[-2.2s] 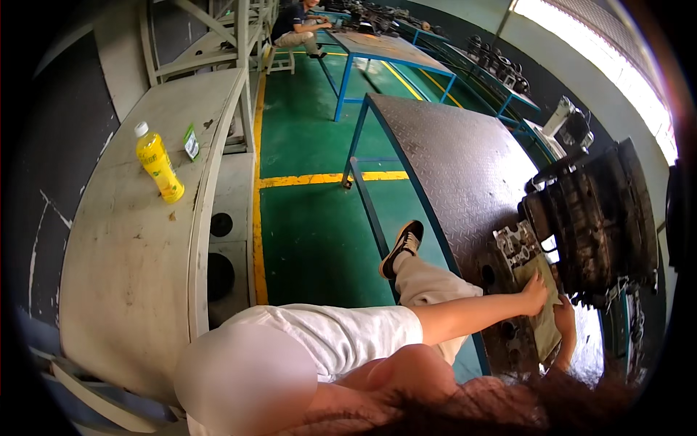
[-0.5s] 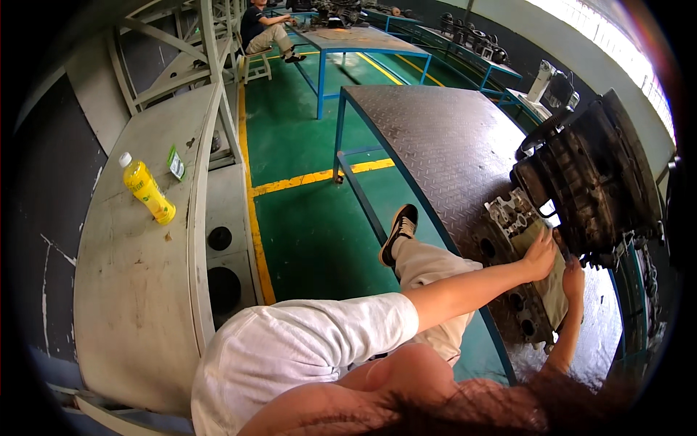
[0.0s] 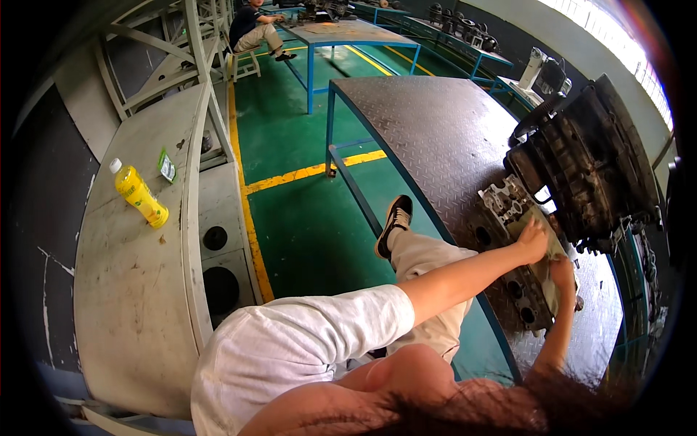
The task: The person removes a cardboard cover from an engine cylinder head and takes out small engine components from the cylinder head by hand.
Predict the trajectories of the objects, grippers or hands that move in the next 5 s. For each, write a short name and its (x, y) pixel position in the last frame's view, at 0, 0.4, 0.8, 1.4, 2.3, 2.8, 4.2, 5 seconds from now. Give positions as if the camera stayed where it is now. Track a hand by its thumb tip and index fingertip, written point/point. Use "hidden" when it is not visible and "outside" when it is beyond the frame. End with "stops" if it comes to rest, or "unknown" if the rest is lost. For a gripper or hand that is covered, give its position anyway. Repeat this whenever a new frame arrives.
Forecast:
left hand: (541, 248)/(541, 238) (547, 241)/(553, 224) (542, 245)/(543, 240) (533, 226)/(534, 224) (548, 224)/(541, 218) (532, 224)/(530, 218) (543, 238)/(542, 233) (535, 230)/(545, 227)
right hand: (557, 258)/(557, 252) (565, 258)/(566, 246) (565, 264)/(566, 251) (561, 270)/(558, 256) (543, 255)/(550, 265) (549, 252)/(557, 257) (552, 253)/(555, 247) (545, 265)/(558, 247)

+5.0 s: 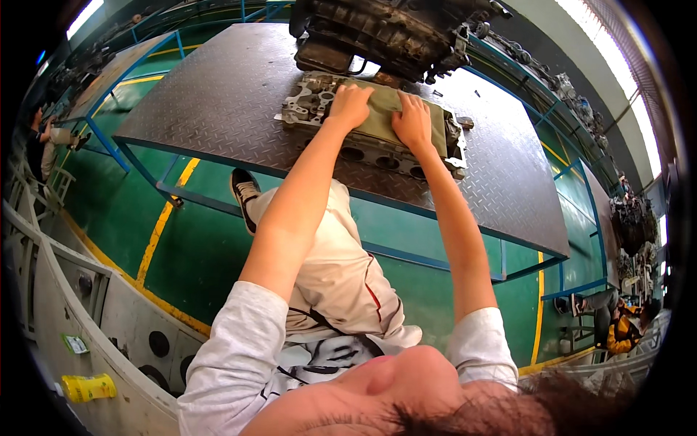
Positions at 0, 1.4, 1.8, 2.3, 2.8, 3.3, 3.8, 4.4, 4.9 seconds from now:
olive-green cover sheet: (387, 114) (394, 115) (395, 117) (395, 116) (394, 117) (398, 116) stops
left hand: (363, 100)/(371, 90) (369, 102)/(375, 93) (370, 103)/(373, 97) (378, 105)/(375, 102) (378, 103)/(376, 97) (377, 103)/(378, 91) (372, 97)/(372, 91) stops
right hand: (399, 120)/(400, 96) (404, 108)/(405, 101) (391, 172)/(377, 180) (393, 158)/(384, 162) (392, 158)/(385, 162) (386, 155)/(375, 164) (385, 153)/(376, 157) (382, 155)/(377, 163) (384, 155)/(384, 163)

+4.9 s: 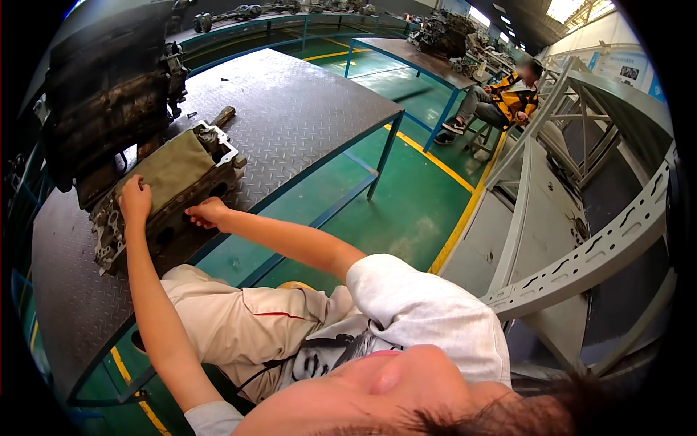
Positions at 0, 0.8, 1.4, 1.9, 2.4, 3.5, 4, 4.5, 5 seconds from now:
left hand: (142, 185)/(140, 177) (141, 187)/(139, 185) (143, 186)/(137, 184) (151, 186)/(150, 186) (152, 181)/(149, 180) (153, 186)/(151, 185) (146, 183)/(144, 182) (138, 197)/(131, 189) (142, 190)/(138, 193)
right hand: (186, 211)/(192, 215) (186, 211)/(192, 220) (186, 213)/(192, 220) (200, 202)/(194, 206) (197, 200)/(193, 201) (195, 200)/(198, 211) (201, 220)/(200, 223) (157, 185)/(168, 179) (167, 190)/(172, 183)

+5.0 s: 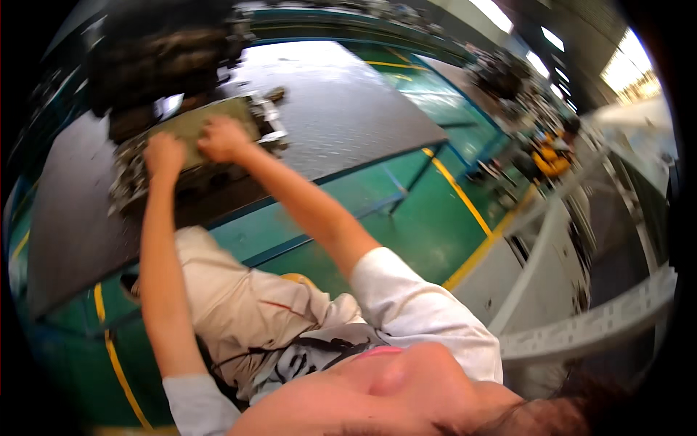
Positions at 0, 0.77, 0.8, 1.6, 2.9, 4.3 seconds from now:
left hand: (177, 139)/(172, 141) (193, 136)/(184, 133) (192, 135)/(183, 132) (199, 139)/(193, 136) (199, 134)/(190, 132) (228, 133)/(220, 132)
right hand: (203, 148)/(209, 142) (110, 103)/(86, 90) (100, 103)/(78, 92) (200, 126)/(210, 122) (203, 131)/(211, 123) (263, 118)/(264, 108)

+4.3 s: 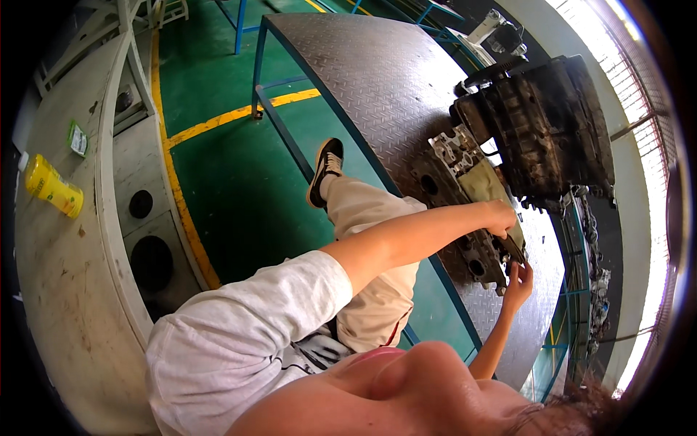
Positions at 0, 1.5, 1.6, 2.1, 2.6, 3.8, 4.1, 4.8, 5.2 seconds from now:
left hand: (502, 239)/(500, 231) (483, 204)/(485, 183) (483, 204)/(480, 187) (487, 184)/(490, 180) (482, 196)/(487, 189) (504, 179)/(520, 163) (490, 209)/(493, 191) (496, 169)/(511, 143) (493, 180)/(502, 166)
right hand: (517, 265)/(524, 261) (492, 209)/(503, 204) (496, 210)/(508, 202) (500, 215)/(506, 211) (498, 217)/(499, 214) (501, 211)/(530, 203) (498, 213)/(501, 208) (505, 212)/(527, 206) (489, 210)/(499, 200)

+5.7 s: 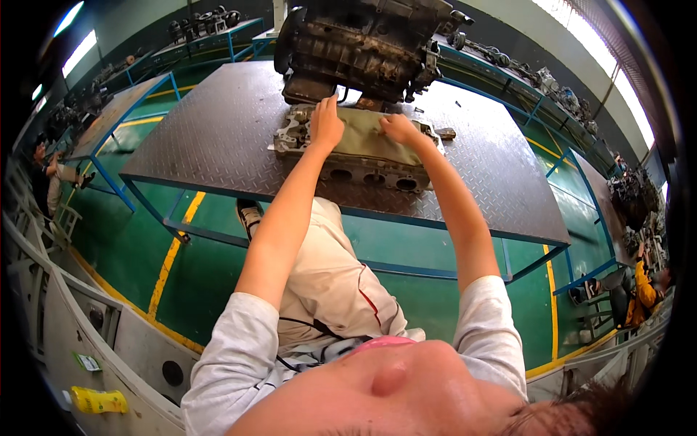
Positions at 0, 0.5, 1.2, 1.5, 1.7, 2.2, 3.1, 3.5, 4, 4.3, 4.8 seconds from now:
left hand: (334, 114)/(337, 97) (341, 115)/(349, 97) (342, 132)/(344, 128) (338, 113)/(344, 104) (338, 129)/(341, 130) (342, 112)/(336, 108) (329, 132)/(327, 126) (343, 120)/(336, 118) (339, 115)/(338, 112) (338, 127)/(332, 125) (342, 129)/(333, 131)
right hand: (378, 121)/(385, 128) (378, 114)/(383, 116) (388, 133)/(381, 132) (390, 108)/(382, 107) (381, 133)/(381, 132) (378, 117)/(392, 113) (375, 136)/(396, 134) (374, 119)/(398, 116) (373, 123)/(393, 121) (372, 135)/(393, 139) (374, 133)/(392, 135)

